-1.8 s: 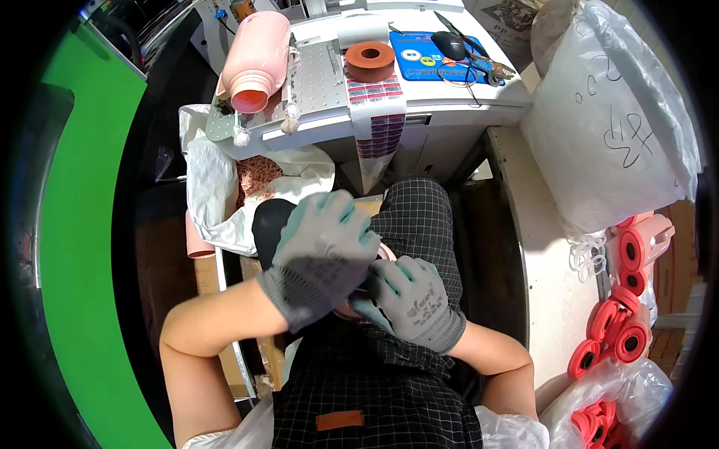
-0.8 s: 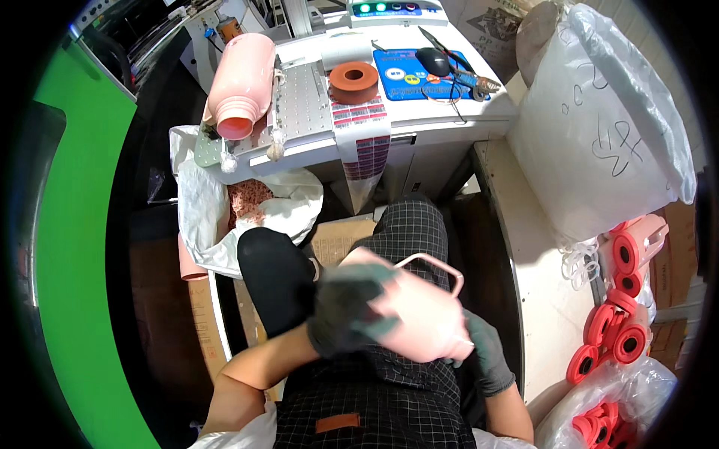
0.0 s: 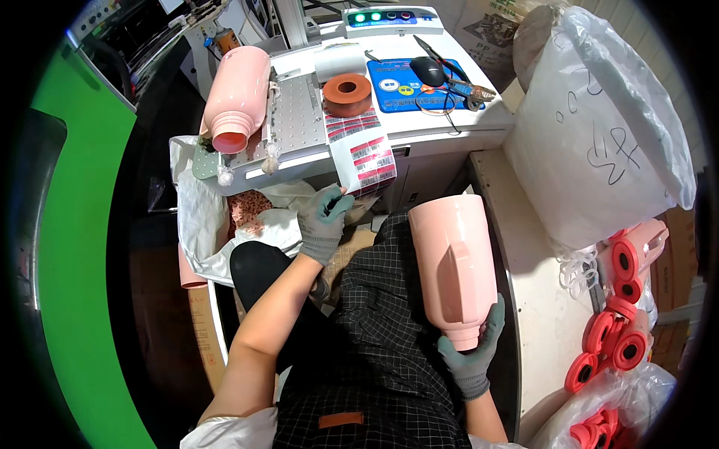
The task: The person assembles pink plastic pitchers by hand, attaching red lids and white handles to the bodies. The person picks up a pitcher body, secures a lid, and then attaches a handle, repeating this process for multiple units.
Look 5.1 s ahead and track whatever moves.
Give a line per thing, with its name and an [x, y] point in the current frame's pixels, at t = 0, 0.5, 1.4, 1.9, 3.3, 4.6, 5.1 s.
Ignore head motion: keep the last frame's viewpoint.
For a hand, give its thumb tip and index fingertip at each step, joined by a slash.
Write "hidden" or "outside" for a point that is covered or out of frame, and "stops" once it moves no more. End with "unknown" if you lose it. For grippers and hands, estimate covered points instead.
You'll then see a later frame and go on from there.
pink plastic pitcher body: [454, 267] [443, 277] [465, 229] [265, 96] [237, 98] stops
pink plastic pitcher body: [237, 97] [237, 97] [237, 97] [223, 297] [344, 287] [339, 326] [345, 316]
left hand: [349, 199]/[342, 194] [398, 249]/[396, 246] [260, 182]/[249, 154] [294, 340]/[288, 334] [259, 312]/[247, 296] [396, 315]/[398, 298] [274, 271]/[281, 254]
right hand: [439, 340]/[495, 301] [425, 344]/[472, 319] [481, 305]/[524, 261] [304, 168]/[277, 115] [389, 329]/[385, 312] [368, 364]/[366, 344] [370, 365]/[368, 344]

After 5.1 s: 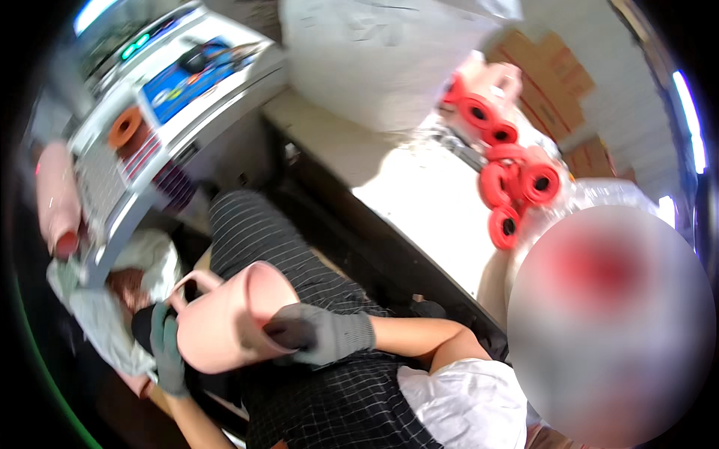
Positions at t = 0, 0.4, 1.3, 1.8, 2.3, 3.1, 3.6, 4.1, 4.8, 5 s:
pink plastic pitcher body: [234, 320] [271, 317] [236, 312] [236, 330] [238, 336] [362, 188] [485, 45] [485, 45] [485, 45] hidden
red round lid: [504, 227] [504, 227] [315, 255] [229, 295] [230, 314] [440, 123] [510, 68] [510, 68] hidden hidden
left hand: [171, 321]/[168, 303] [217, 315]/[222, 309] [211, 341]/[200, 321] [242, 350]/[222, 333] [260, 353]/[235, 337] [209, 343]/[176, 322] [247, 304]/[232, 276] [297, 264]/[297, 244] [276, 279]/[273, 263] [274, 286]/[260, 263]
right hand: [285, 349]/[269, 332] [461, 221]/[470, 213] [311, 284]/[313, 252] [283, 313]/[257, 277] [284, 309]/[268, 276] [464, 199]/[447, 174] [498, 103]/[505, 107] [530, 288]/[541, 273] [500, 222]/[528, 213] [408, 226]/[419, 203]

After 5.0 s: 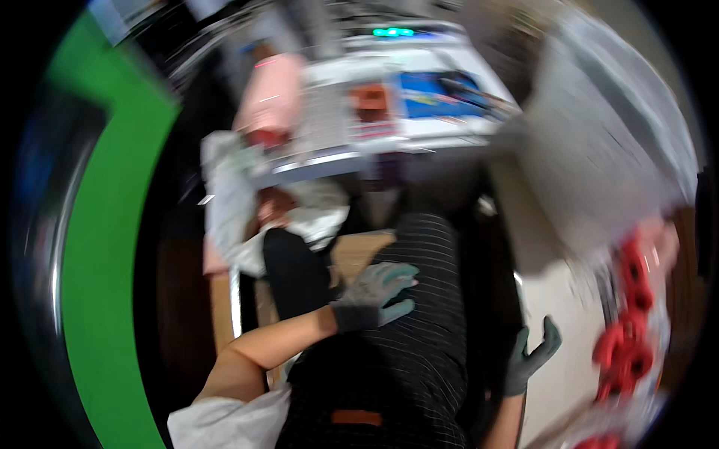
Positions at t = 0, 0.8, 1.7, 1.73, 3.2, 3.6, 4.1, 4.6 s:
pink plastic pitcher body: [213, 258] [213, 258] [286, 280] [292, 276] [330, 311] [328, 313] [325, 304] [341, 298]
left hand: [407, 304]/[413, 281] [233, 249]/[239, 255] [288, 315]/[284, 303] [291, 314]/[288, 300] [297, 275]/[293, 266] [297, 293]/[294, 280] [294, 292]/[286, 279] [272, 242]/[263, 231]
right hand: [528, 332]/[547, 319] [385, 285]/[385, 276] [332, 212]/[312, 213] [344, 207]/[321, 208] [398, 315]/[414, 289] [389, 326]/[407, 296] [411, 319]/[424, 292] [425, 302]/[433, 286]

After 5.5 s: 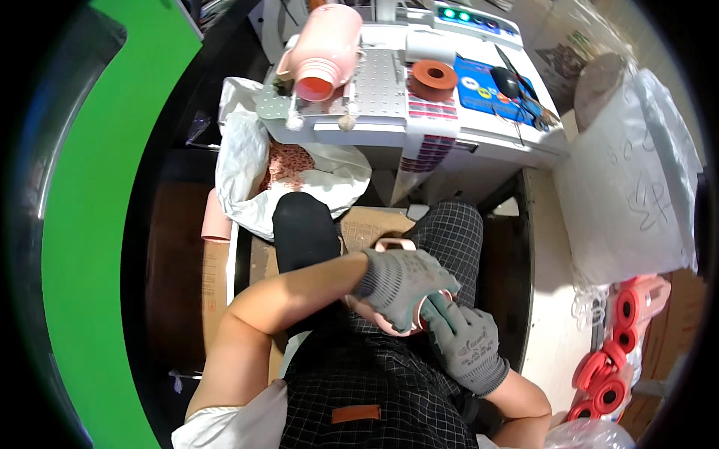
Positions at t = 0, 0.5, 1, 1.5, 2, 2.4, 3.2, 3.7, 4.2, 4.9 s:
pink plastic pitcher body: [393, 303] [372, 291] [366, 311] [383, 299] [383, 283] [410, 285] [394, 282] [408, 280] [415, 273] [426, 260]
left hand: [414, 332]/[441, 298] [421, 341]/[451, 296] [380, 346]/[399, 301] [375, 323]/[395, 283] [374, 294]/[388, 247] [414, 298]/[420, 263] [397, 295]/[406, 247] [416, 294]/[425, 251] [426, 296]/[430, 263] [428, 291]/[436, 249]
right hand: [436, 329]/[428, 308] [424, 339]/[430, 326] [527, 257]/[518, 261] [433, 219]/[444, 204] [605, 326]/[608, 325] [603, 330]/[604, 327] [585, 331]/[591, 326] [696, 196]/[697, 189] [633, 155]/[639, 132] [618, 106]/[631, 97]

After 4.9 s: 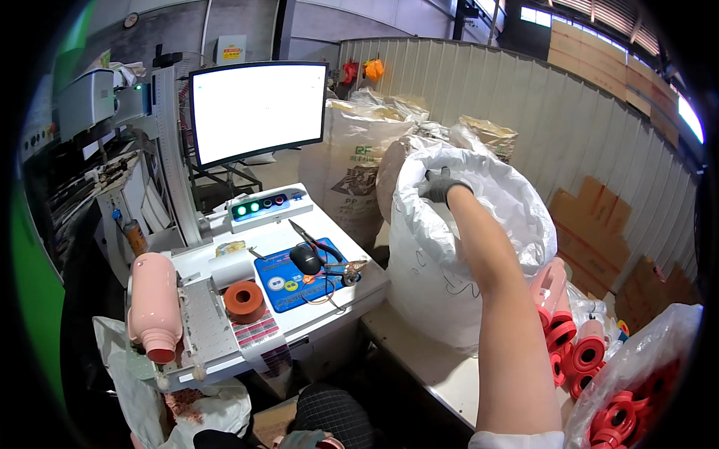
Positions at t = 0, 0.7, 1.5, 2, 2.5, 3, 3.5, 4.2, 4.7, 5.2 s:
pink plastic pitcher body: [326, 443] outside outside outside outside outside outside outside outside outside
bunch of white plastic rings: hidden hidden [486, 158] [500, 142] [565, 159] [526, 329] [514, 346] [522, 353] stops
left hand: outside/[326, 433] outside/[328, 442] outside outside/[333, 445] outside/[328, 445] outside/[328, 440] outside/[325, 439] outside/[317, 434] outside/[333, 434] outside/[314, 427]
right hand: [418, 199]/[428, 175] [427, 202]/[428, 179] [488, 175]/[493, 146] [501, 151]/[518, 132] [564, 157]/[569, 142] [530, 330]/[546, 317] [513, 356]/[530, 325] [553, 348]/[563, 331] [521, 434]/[526, 432] [531, 366]/[537, 362]

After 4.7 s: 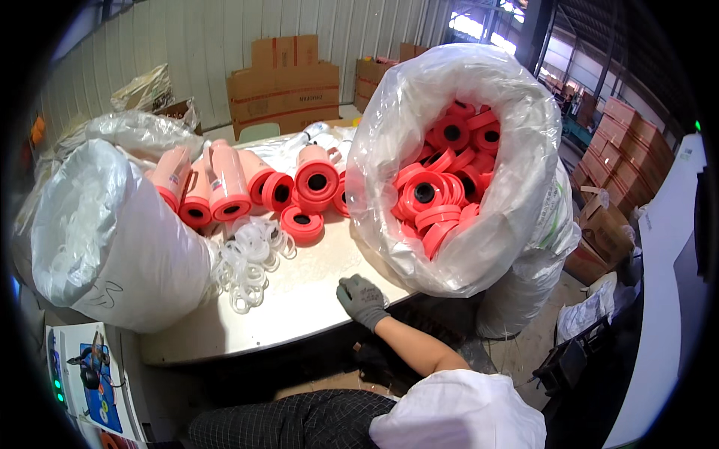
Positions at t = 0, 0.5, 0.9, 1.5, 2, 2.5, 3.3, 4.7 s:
white plastic ring: hidden hidden hidden [270, 279] [273, 270] [277, 256] outside hidden
right hand: [339, 290]/[342, 282] [266, 247]/[268, 237] [270, 292]/[266, 283] [269, 287]/[269, 273] [269, 264]/[273, 262] [270, 241]/[276, 244] outside outside

